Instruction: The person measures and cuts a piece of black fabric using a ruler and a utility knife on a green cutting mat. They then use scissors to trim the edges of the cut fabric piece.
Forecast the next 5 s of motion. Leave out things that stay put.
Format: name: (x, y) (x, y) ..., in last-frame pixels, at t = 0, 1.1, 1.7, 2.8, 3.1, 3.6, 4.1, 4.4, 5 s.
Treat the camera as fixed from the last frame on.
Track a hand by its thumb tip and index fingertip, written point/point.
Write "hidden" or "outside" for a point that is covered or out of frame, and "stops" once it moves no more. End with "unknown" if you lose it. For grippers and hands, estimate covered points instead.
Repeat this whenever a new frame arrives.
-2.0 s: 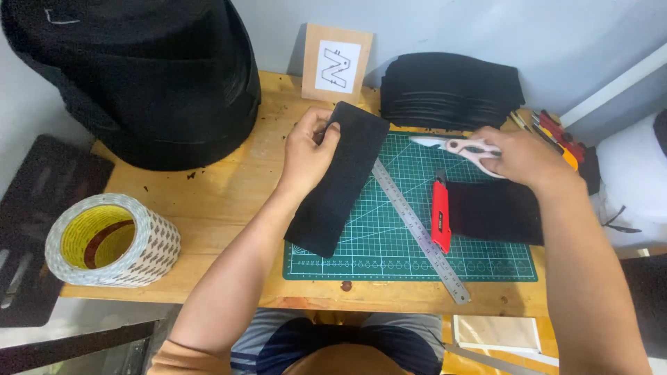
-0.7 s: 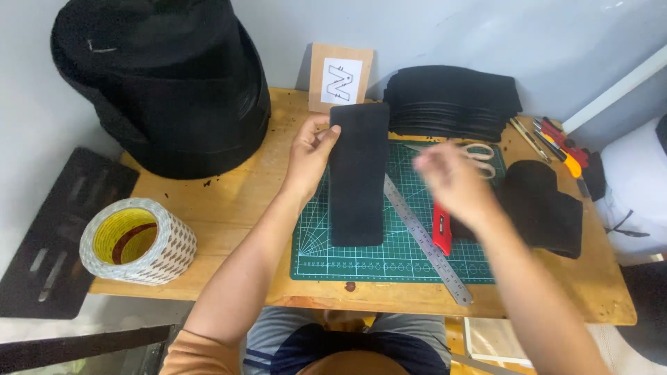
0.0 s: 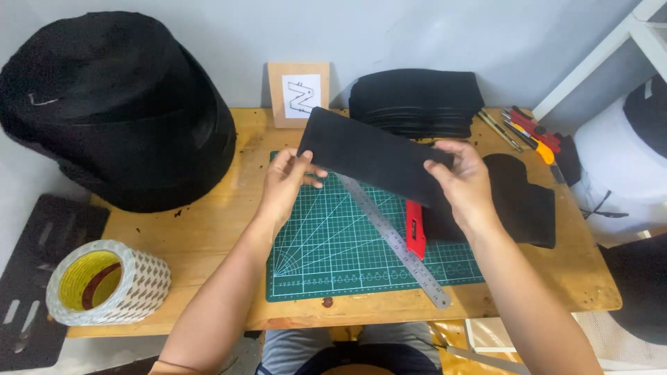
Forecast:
short black fabric piece: (375, 158) (413, 87) stops
red utility knife: (415, 225) (415, 225) (415, 225) (415, 225) (415, 225) (414, 217) (488, 200) (577, 205) (552, 173)
steel ruler: (386, 230) (386, 230) (386, 230) (369, 203) (366, 200) (378, 198) stops
left hand: (308, 155)/(312, 156) (370, 102)/(356, 115) (387, 125)/(383, 98) (381, 260)/(388, 225) (384, 262)/(392, 225) (388, 265)/(396, 226) stops
right hand: (427, 164)/(440, 143) (457, 79)/(467, 65) (447, 106)/(460, 75) (420, 285)/(425, 261) (428, 277)/(438, 250) (403, 251)/(416, 226) (508, 242)/(508, 229) (596, 242)/(585, 235) (590, 195)/(581, 194)

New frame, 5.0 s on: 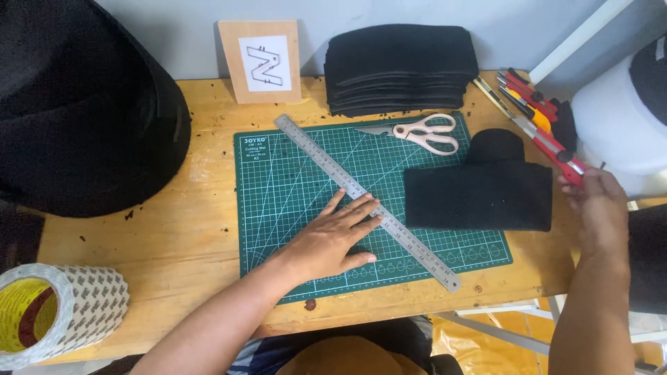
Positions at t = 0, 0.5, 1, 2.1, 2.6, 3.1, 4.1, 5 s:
red utility knife: (552, 151) (529, 150) (516, 158) stops
steel ruler: (365, 199) (365, 199) (365, 199) (365, 199) (361, 199) (346, 204) (382, 183) (366, 192)
long black fabric strip: (483, 194) (483, 194) (483, 194) (454, 220) (455, 221) (456, 225) (466, 222) (431, 226)
left hand: (377, 260)/(385, 216) (376, 260)/(385, 216) (376, 260)/(383, 216) (382, 260)/(390, 236) (382, 264)/(393, 231) (386, 269)/(394, 233) (386, 275)/(394, 242) (339, 287)/(342, 255)
right hand: (586, 170)/(577, 169) (558, 164)/(550, 162) (518, 213)/(526, 166) (454, 253)/(463, 213) (416, 305)/(431, 271) (377, 319)/(385, 288) (449, 280)/(461, 262) (511, 202)/(547, 174)

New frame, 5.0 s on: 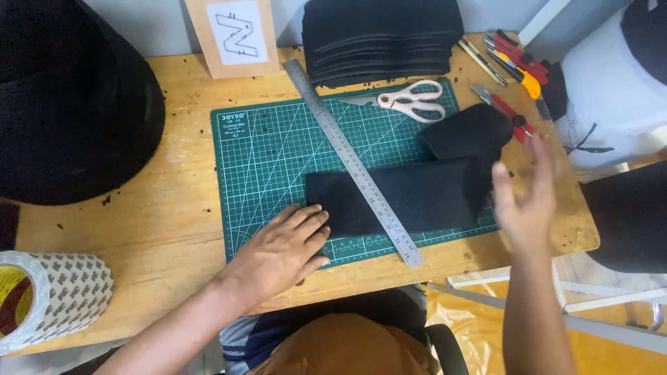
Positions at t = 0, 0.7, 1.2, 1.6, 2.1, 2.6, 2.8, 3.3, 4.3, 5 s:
steel ruler: (352, 165) (352, 165) (337, 168) (313, 168) (313, 168) (313, 168) (303, 172) (330, 154) (319, 159) (319, 159)
long black fabric strip: (417, 195) (435, 193) (418, 194) (402, 201) (381, 207) (370, 213) (373, 211) (373, 211) (373, 211) (365, 220)
left hand: (327, 261)/(329, 229) (323, 263)/(324, 229) (312, 269)/(314, 235) (271, 278)/(283, 248) (246, 282)/(260, 255) (232, 291)/(256, 259) (230, 288)/(254, 260) (235, 289)/(249, 264) (230, 290)/(241, 270) (226, 286)/(237, 266)
right hand: (498, 165)/(534, 134) (448, 135)/(470, 121) (365, 261)/(358, 213) (379, 242)/(374, 211) (347, 256)/(345, 217) (328, 281)/(327, 233) (309, 300)/(296, 250) (359, 236)/(356, 222) (284, 184)/(271, 163) (282, 269)/(268, 249)

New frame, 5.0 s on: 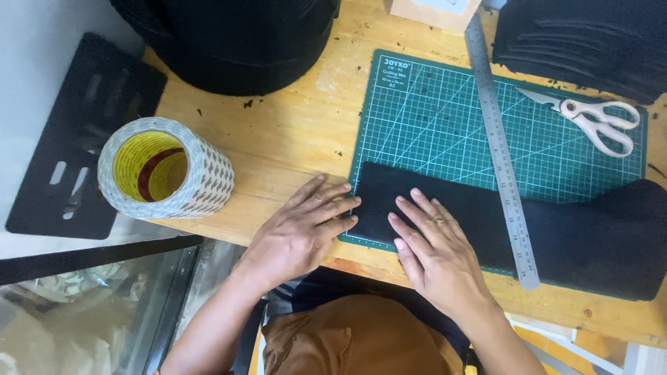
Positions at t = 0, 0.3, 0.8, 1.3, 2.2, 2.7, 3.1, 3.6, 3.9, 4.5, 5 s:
long black fabric strip: (518, 234) (516, 234) (510, 232) (510, 232) (506, 233) (505, 233) (506, 233) (505, 231) (503, 231) (512, 220) (505, 229)
left hand: (339, 236)/(357, 221) (343, 238)/(355, 221) (342, 233)/(359, 209) (357, 222)/(363, 204) (357, 229)/(365, 191) (357, 232)/(366, 187) (355, 232)/(365, 187) (354, 233)/(365, 189) (352, 232)/(364, 187) (360, 230)/(365, 186) (359, 230)/(361, 188)
right hand: (396, 243)/(389, 217) (401, 248)/(374, 216) (403, 246)/(376, 217) (404, 246)/(377, 218) (407, 244)/(379, 218) (408, 244)/(379, 218) (406, 244)/(379, 218) (405, 243)/(378, 218) (406, 244)/(376, 218) (482, 255)/(471, 235) (540, 262)/(539, 241)

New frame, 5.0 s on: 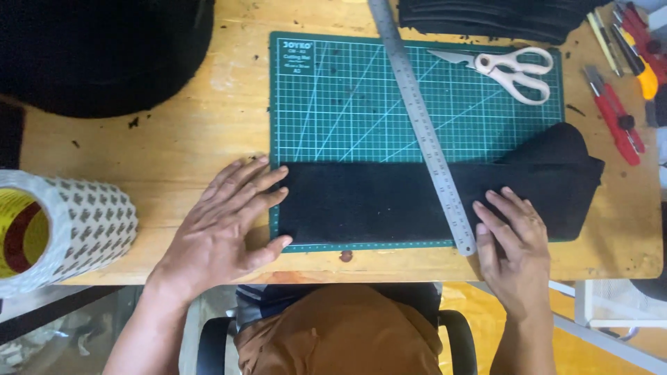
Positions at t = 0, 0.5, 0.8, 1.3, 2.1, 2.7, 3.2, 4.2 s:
left hand: (290, 241)/(286, 193) (292, 241)/(287, 193) (291, 242)/(286, 191) (291, 241)/(291, 187) (293, 243)/(289, 189) (274, 224)/(289, 190) (281, 234)/(286, 192) (296, 239)/(286, 189)

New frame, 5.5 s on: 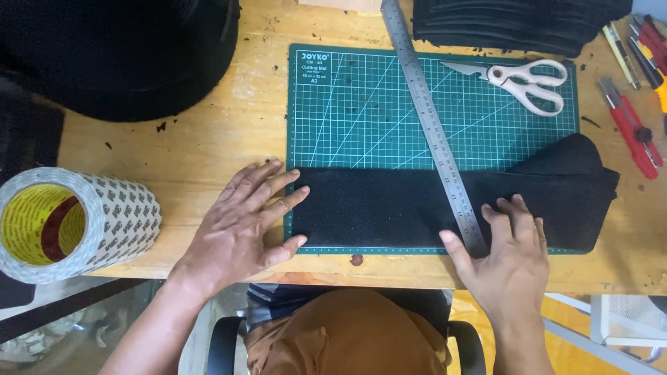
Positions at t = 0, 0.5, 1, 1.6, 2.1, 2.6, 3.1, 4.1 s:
steel ruler: (432, 130) (432, 130) (432, 130) (432, 130) (432, 130) (435, 128) (448, 178) (451, 218)
left hand: (305, 240)/(306, 188) (305, 241)/(306, 189) (327, 231)/(311, 180) (439, 228)/(437, 207) (442, 223)/(434, 208) (443, 223)/(434, 211) stops
right hand: (447, 236)/(485, 210) (442, 236)/(485, 211) (439, 234)/(482, 211) (437, 233)/(482, 208) (441, 233)/(482, 209) (463, 233)/(480, 215) (475, 289)/(492, 269) (439, 340)/(462, 299)

